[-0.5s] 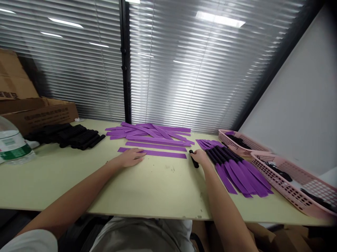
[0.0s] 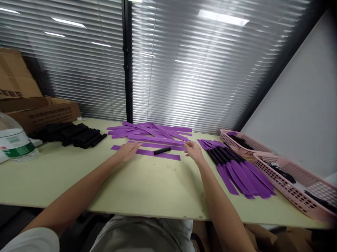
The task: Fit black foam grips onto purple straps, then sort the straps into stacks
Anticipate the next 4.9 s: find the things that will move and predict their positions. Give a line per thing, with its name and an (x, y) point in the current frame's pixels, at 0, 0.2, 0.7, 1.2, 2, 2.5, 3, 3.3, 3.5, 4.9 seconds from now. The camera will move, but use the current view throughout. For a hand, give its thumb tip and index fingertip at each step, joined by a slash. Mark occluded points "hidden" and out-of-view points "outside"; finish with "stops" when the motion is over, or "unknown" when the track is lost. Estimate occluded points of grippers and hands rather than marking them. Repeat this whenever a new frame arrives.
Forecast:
black foam grip: (163, 150) (155, 143) (155, 143) (157, 144) (169, 147) (188, 150) (194, 157) (189, 158) (171, 155) (103, 136)
purple strap: (146, 153) (155, 153) stops
left hand: (140, 145)/(143, 143) (138, 144)/(139, 143) (151, 146)/(152, 140) (153, 144)/(155, 143) (170, 148)/(169, 150) (159, 154)/(160, 149) (150, 158)/(152, 156) (144, 148)/(145, 148) (137, 142)/(138, 144) (112, 136)/(109, 142)
right hand: (184, 144)/(184, 144) (183, 150)/(182, 151) (174, 157)/(172, 156) (179, 157)/(177, 156) (179, 148)/(177, 152) (188, 147)/(186, 149) (191, 154)/(195, 156) (186, 149)/(189, 153) (186, 144)/(186, 149) (183, 152)/(183, 155)

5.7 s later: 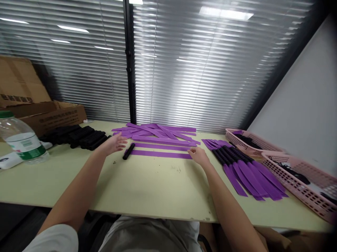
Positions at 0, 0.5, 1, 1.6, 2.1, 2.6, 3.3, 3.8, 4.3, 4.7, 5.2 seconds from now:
black foam grip: (128, 151) (208, 162) stops
purple strap: (159, 154) (159, 154) (159, 154) (159, 154) (159, 154) (158, 155) (158, 154) (162, 155) (160, 155) (160, 152) (166, 153)
left hand: (123, 133)/(127, 139) (121, 132)/(128, 136) (126, 134)/(131, 140) (129, 136)/(133, 142) (129, 151)/(127, 150) (127, 152)/(126, 149) (128, 147)/(125, 146) (129, 146)/(124, 144) (128, 144)/(126, 143) (128, 141)/(126, 141) (137, 144)/(134, 144)
right hand: (189, 151)/(189, 154) (191, 149)/(191, 152) (197, 147)/(196, 150) (197, 148)/(197, 150) (188, 154)/(188, 154) (191, 155)/(192, 154) (187, 157)/(188, 156) (187, 161)/(190, 158) (187, 161)/(189, 159) (190, 158)/(191, 156) (196, 157)/(199, 158)

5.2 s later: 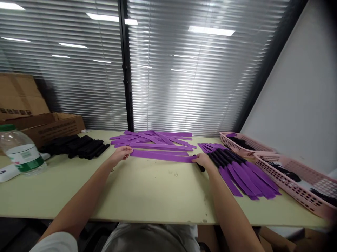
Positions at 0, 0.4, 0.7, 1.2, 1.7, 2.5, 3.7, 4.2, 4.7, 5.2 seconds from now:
black foam grip: (201, 166) (185, 164) (170, 168) (170, 168) (170, 168) (177, 166) (143, 157) (141, 157) (141, 159) (141, 160)
purple strap: (161, 156) (148, 160) (137, 153) (183, 149) (205, 171) (202, 167) (180, 171) stops
left hand: (134, 150)/(132, 151) (121, 143)/(120, 143) (103, 140)/(101, 140) (153, 147)/(150, 147) (198, 140)/(196, 140) (184, 168)/(181, 163) (149, 156)/(149, 154) (144, 157)/(146, 153) (147, 161)/(147, 155) (147, 159)/(149, 159)
right hand: (192, 161)/(196, 162) (179, 163)/(183, 164) (170, 154)/(172, 156) (227, 143)/(226, 146) (221, 139)/(219, 140) (210, 139)/(204, 138) (152, 157)/(149, 147) (148, 161)/(145, 154) (149, 160)/(145, 156) (149, 162)/(146, 161)

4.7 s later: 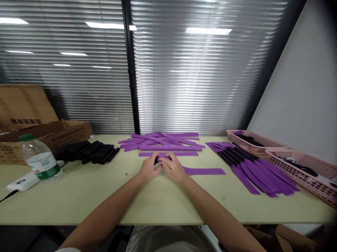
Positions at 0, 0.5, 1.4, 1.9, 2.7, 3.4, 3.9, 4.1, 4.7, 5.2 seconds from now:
black foam grip: (156, 161) (157, 162) (151, 167) (152, 167) (165, 162) (161, 161) (160, 164) (160, 163) (157, 159) (159, 162)
purple strap: (193, 172) (194, 171) (195, 174) (196, 174) (202, 172) (202, 172) (200, 173) stops
left hand: (161, 164)/(159, 157) (161, 161)/(162, 161) (161, 163)/(164, 163) (161, 164)/(165, 163) (164, 163)/(169, 157) (164, 161)/(166, 157) (163, 164)/(167, 161) (162, 164)/(166, 160) (160, 157)/(162, 153) (162, 162)/(164, 158)
right hand: (164, 162)/(158, 158) (163, 165)/(160, 163) (163, 165)/(163, 163) (164, 164)/(164, 164) (169, 161)/(169, 159) (169, 160)/(168, 161) (166, 165)/(164, 166) (165, 165)/(164, 167) (169, 158)/(166, 153) (167, 160)/(164, 161)

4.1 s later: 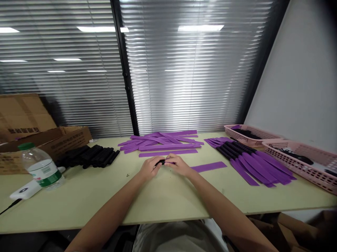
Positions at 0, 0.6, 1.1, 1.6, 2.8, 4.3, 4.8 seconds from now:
left hand: (161, 164)/(166, 159) (160, 156)/(161, 153) (161, 161)/(164, 157) (161, 159)/(163, 154) (161, 158)/(163, 154) (159, 162)/(159, 158) (159, 159)/(158, 153)
right hand: (165, 164)/(163, 166) (168, 157)/(165, 152) (166, 158)/(164, 160) (166, 158)/(164, 155) (166, 157)/(166, 155) (166, 160)/(165, 159) (163, 162)/(162, 155)

